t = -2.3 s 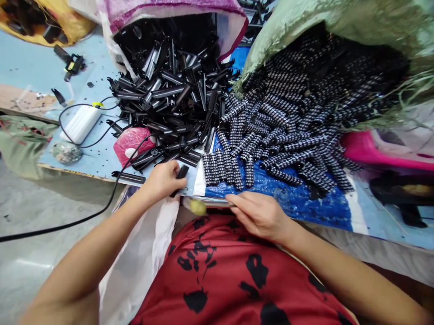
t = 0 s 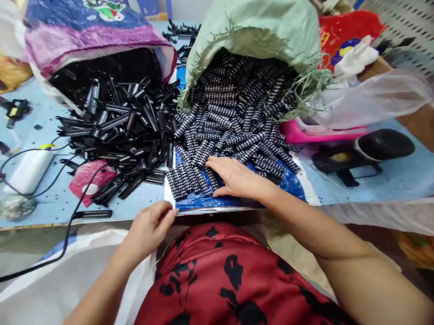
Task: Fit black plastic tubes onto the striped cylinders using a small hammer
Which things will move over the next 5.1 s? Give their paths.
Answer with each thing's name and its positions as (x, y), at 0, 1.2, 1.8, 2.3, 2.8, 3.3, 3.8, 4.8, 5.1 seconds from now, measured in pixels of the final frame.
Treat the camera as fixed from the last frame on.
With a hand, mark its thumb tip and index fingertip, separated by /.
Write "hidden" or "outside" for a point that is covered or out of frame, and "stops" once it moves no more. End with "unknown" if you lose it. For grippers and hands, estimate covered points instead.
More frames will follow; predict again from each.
small hammer: (267, 189) (267, 189) (267, 189) (267, 189) (267, 189) (267, 189) (267, 189) (260, 187) (249, 188)
black plastic tube: hidden (144, 199) (190, 190) (200, 192) (193, 197) (183, 201) (187, 205) (147, 197) (155, 195)
striped cylinder: (212, 178) hidden (205, 179) (211, 184) (222, 186) (195, 200) (195, 209) (151, 198) (157, 198)
left hand: (177, 209)/(173, 216) (142, 190)/(141, 195) (204, 192)/(194, 188) (216, 196)/(207, 196) (204, 195)/(202, 196) (195, 198)/(194, 200) (188, 197)/(191, 193) (155, 198)/(152, 194) (162, 197)/(156, 197)
right hand: (214, 193)/(203, 164) (221, 186)/(194, 167) (206, 206)/(205, 160) (215, 170)/(203, 173) (223, 167)/(211, 171) (199, 224)/(197, 183) (196, 237)/(197, 194) (261, 193)/(262, 186) (250, 193)/(241, 189)

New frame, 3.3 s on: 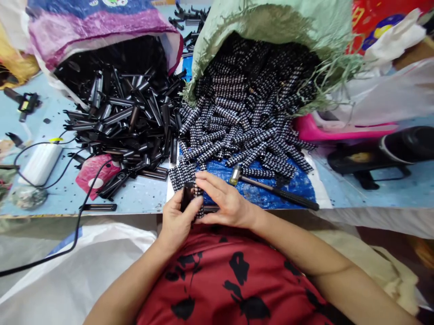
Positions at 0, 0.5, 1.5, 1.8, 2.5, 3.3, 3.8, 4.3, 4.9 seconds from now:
small hammer: (274, 190) (274, 190) (267, 187) (254, 189) (181, 210) (277, 190) stops
black plastic tube: (186, 199) (191, 203) (150, 192) (158, 191) (158, 192) hidden hidden hidden hidden
striped cylinder: (199, 199) (198, 208) (154, 194) (160, 194) (160, 193) hidden hidden hidden hidden
black plastic tube: (99, 208) (99, 208) (99, 208) (99, 208) (99, 208) (106, 206) (115, 227) (158, 209) (180, 192)
striped cylinder: (207, 177) (207, 177) (207, 177) (207, 177) (207, 177) (207, 177) (216, 169) (222, 183) (192, 182)
left hand: (198, 196)/(197, 198) (191, 196)/(195, 190) (159, 194)/(155, 189) (166, 193)/(159, 192) (168, 192)/(156, 189) (110, 211)/(110, 212) (119, 225)/(111, 229) (167, 205)/(164, 197) (199, 192)/(195, 191)
right hand: (202, 223)/(202, 182) (198, 236)/(201, 194) (268, 194)/(270, 186) (257, 193)/(248, 189) (184, 213)/(188, 211) (228, 183)/(228, 173) (217, 174)/(209, 156) (219, 162)/(208, 174) (194, 199)/(192, 162)

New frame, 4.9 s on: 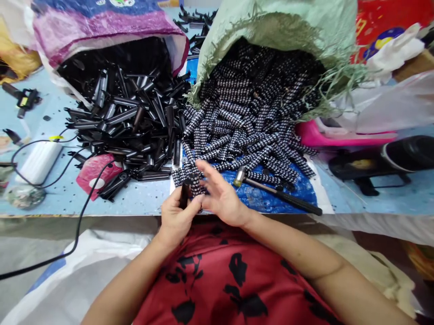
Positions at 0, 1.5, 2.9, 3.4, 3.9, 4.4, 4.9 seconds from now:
small hammer: (277, 192) (272, 192) (267, 195) (275, 196) stops
white plastic bag: (85, 280) (85, 280) (85, 280) (101, 259) (108, 251) (96, 258) (96, 258)
black plastic tube: (184, 195) (154, 194) hidden hidden hidden hidden hidden
striped cylinder: (197, 185) (157, 196) hidden hidden hidden hidden hidden
striped cylinder: (199, 180) (199, 180) (199, 180) (200, 177) (209, 178) (167, 194) (166, 204)
left hand: (203, 195)/(198, 193) (162, 195)/(157, 192) unknown
right hand: (200, 203)/(196, 165) (267, 193)/(266, 187) (252, 195)/(254, 188) (201, 184)/(201, 171) (213, 189)/(213, 171) (178, 194)/(177, 191) (179, 170)/(177, 168)

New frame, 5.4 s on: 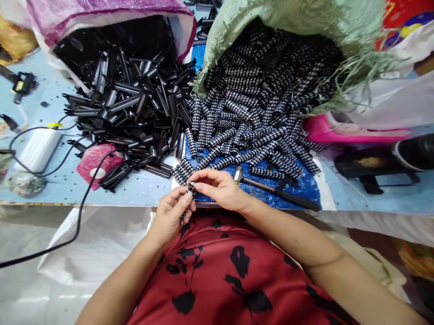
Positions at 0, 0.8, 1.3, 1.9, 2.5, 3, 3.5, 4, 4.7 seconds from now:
small hammer: (277, 191) (277, 191) (277, 191) (277, 191) (277, 191) (277, 191) (277, 191) (275, 192) (202, 172)
striped cylinder: (187, 202) (196, 195) (217, 178) (218, 184) (207, 176) (204, 196) (202, 198) (166, 187) (164, 185)
black plastic tube: hidden hidden (152, 179) (135, 180) (196, 184) (189, 188) (194, 193) (161, 185) (162, 181)
left hand: (192, 194)/(194, 192) (170, 185)/(172, 177) (155, 171)/(149, 176) (141, 178)/(137, 179) (210, 187)/(203, 181) (187, 179)/(197, 189) (195, 188)/(195, 181) (169, 187)/(165, 180) (168, 182)/(162, 183)
right hand: (195, 186)/(190, 180) (198, 221)/(194, 172) (232, 191)/(200, 165) (218, 168)/(201, 175) (213, 163)/(198, 164) (200, 219)/(208, 173) (201, 219)/(209, 179) (238, 200)/(241, 181) (189, 175)/(189, 175)

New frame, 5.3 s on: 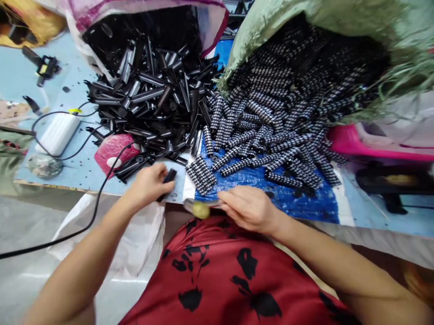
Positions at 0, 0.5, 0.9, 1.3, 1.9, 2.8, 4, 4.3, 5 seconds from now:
small hammer: (229, 205) (256, 203) (274, 201) (289, 200) (289, 200) (289, 200) (288, 200) (270, 193) (197, 193)
black plastic tube: hidden (137, 166) (136, 164) (186, 175) (189, 196) (217, 182) (175, 181) (167, 177) (168, 179)
striped cylinder: (206, 171) (206, 171) (210, 168) (228, 182) (238, 175) (230, 175) (179, 184) (169, 181) (170, 182)
left hand: (169, 187)/(157, 185) (142, 172)/(136, 171) (135, 170)/(134, 172) (180, 177)/(173, 171) (196, 178)/(187, 170) (232, 187)/(223, 182) (183, 180)/(176, 175) (174, 180)/(168, 176) (178, 182)/(166, 177)
right hand: (225, 206)/(220, 199) (227, 192)/(216, 165) (215, 187)/(198, 152) (238, 217)/(220, 157) (248, 174)/(226, 158) (241, 161)/(220, 161) (249, 198)/(251, 183) (254, 192)/(249, 184) (178, 198)/(183, 194)

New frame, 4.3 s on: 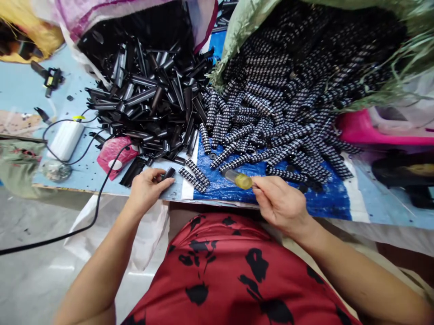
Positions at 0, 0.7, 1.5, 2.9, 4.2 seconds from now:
small hammer: (268, 190) (191, 192) (283, 190) stops
black plastic tube: (134, 172) (134, 172) (135, 166) (199, 182) (184, 186)
striped cylinder: (197, 172) (197, 172) (197, 172) (211, 176) (189, 188)
left hand: (172, 179)/(167, 176) (176, 181)/(165, 177) (138, 174)/(133, 178) (214, 186)/(206, 181) (187, 188)/(184, 182)
right hand: (250, 189)/(245, 181) (172, 197)/(179, 194) (210, 179)/(201, 168) (216, 160)/(200, 166) (223, 212)/(224, 180)

